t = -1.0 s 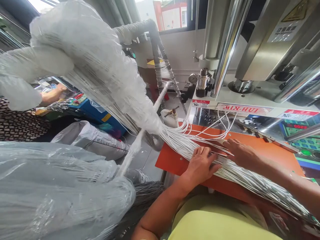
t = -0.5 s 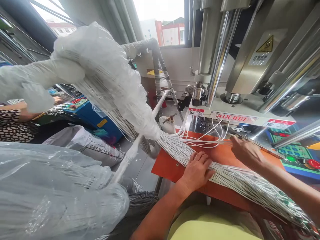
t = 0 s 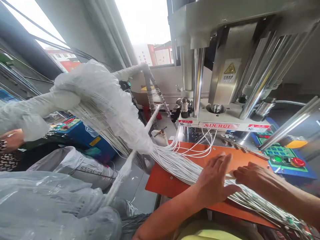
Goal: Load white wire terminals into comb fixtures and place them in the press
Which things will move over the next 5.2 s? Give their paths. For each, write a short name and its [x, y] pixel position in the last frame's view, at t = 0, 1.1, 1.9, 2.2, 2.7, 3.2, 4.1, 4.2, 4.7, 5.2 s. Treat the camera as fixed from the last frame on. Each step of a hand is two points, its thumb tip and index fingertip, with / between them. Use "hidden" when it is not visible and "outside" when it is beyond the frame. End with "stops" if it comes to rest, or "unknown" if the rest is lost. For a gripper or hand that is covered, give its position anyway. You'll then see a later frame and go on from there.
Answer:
small bunch of white wires with green terminals: [231, 177] [256, 179] [228, 179] [222, 167] [219, 165] [221, 171] [218, 176] [218, 176] [218, 176] [224, 168]
metal comb fixture: [235, 145] [235, 145] [235, 145] [235, 145] [231, 148] [231, 150] stops
left hand: [240, 190]/[229, 159] [259, 184]/[249, 193] [244, 164]/[238, 167] [231, 155]/[230, 156] [231, 148]/[228, 153] [240, 158]/[237, 158] [237, 165]/[237, 164] [237, 164]/[237, 164] [239, 163]/[236, 162] [238, 154]/[230, 156]

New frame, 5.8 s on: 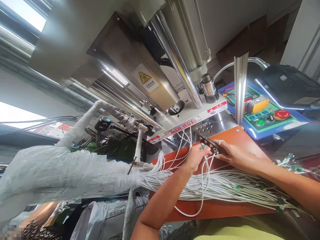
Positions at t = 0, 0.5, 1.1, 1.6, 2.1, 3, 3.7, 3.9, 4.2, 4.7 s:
left hand: [214, 149]/[210, 150] [215, 148]/[211, 149] [214, 150]/[208, 154] [216, 149]/[212, 150] [216, 146]/[210, 150] [208, 137]/[209, 135] [207, 143]/[204, 146] [209, 146]/[204, 148] stops

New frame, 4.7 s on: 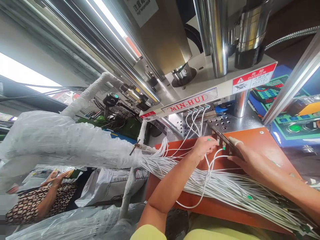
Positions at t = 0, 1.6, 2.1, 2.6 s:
small bunch of white wires with green terminals: [210, 168] [203, 159] [211, 162] [211, 162]
left hand: [219, 144]/[216, 144] [200, 128]/[199, 127] [212, 137]/[216, 138] [212, 137]/[217, 138]

